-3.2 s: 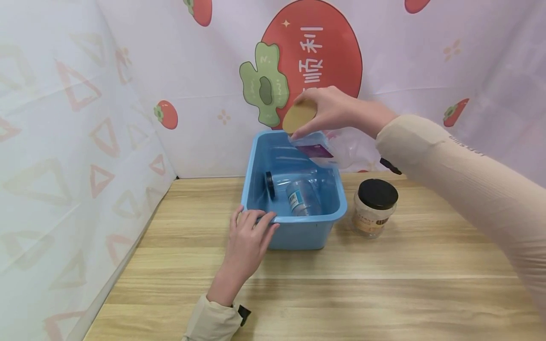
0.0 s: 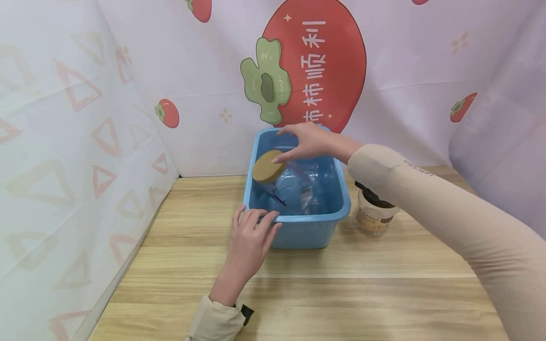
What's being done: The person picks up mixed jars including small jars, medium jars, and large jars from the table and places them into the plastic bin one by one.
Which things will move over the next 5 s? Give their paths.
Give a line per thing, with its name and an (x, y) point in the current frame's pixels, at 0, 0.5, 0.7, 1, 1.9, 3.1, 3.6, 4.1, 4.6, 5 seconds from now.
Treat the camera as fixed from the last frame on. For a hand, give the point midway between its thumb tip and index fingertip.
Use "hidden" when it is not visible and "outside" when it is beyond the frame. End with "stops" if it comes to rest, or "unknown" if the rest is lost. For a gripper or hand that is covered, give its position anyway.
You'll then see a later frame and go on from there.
right hand: (277, 148) (302, 138) (309, 136) (317, 136) (335, 148) (358, 164) (369, 171) (375, 181) (377, 187) (379, 187)

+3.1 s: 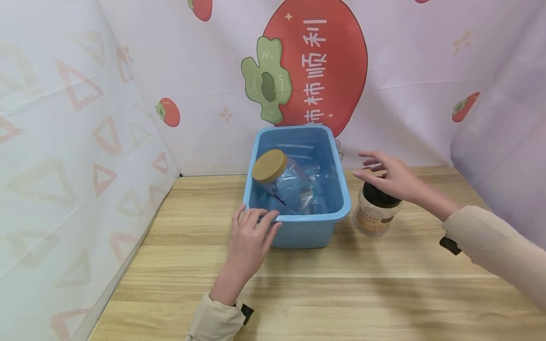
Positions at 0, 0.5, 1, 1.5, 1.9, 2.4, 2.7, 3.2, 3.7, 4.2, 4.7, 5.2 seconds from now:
clear jar with black lid and beige label: (378, 207) (378, 207) (378, 207) (379, 205) (379, 205) (379, 206) (378, 203) (381, 201) (384, 198) (386, 193) (388, 191) (388, 185)
right hand: (359, 164) (370, 171) (375, 181) (378, 187) (380, 187) (383, 188) (382, 187) (380, 185) (377, 182) (374, 179) (370, 180) (369, 175)

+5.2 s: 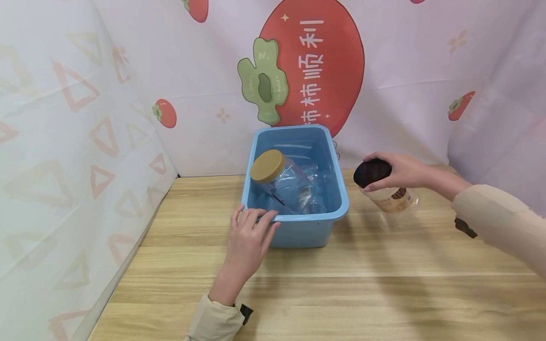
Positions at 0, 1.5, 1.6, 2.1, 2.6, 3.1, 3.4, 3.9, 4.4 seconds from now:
clear jar with black lid and beige label: (386, 188) (385, 163) (385, 162) (380, 157) (376, 149) (371, 141) (366, 138) (356, 135) (346, 131)
right hand: (367, 176) (363, 152) (363, 150) (359, 143) (354, 136) (348, 129) (343, 124) unknown

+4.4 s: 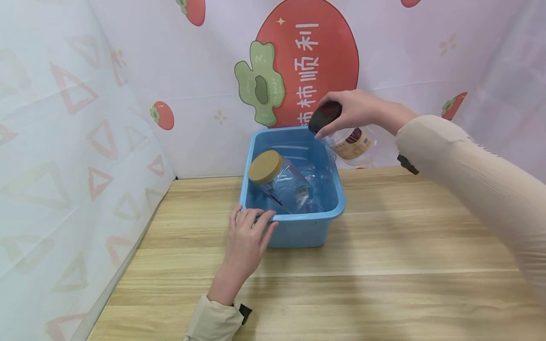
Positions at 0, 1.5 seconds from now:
clear jar with black lid and beige label: (341, 133) (323, 128)
right hand: (319, 120) (299, 115)

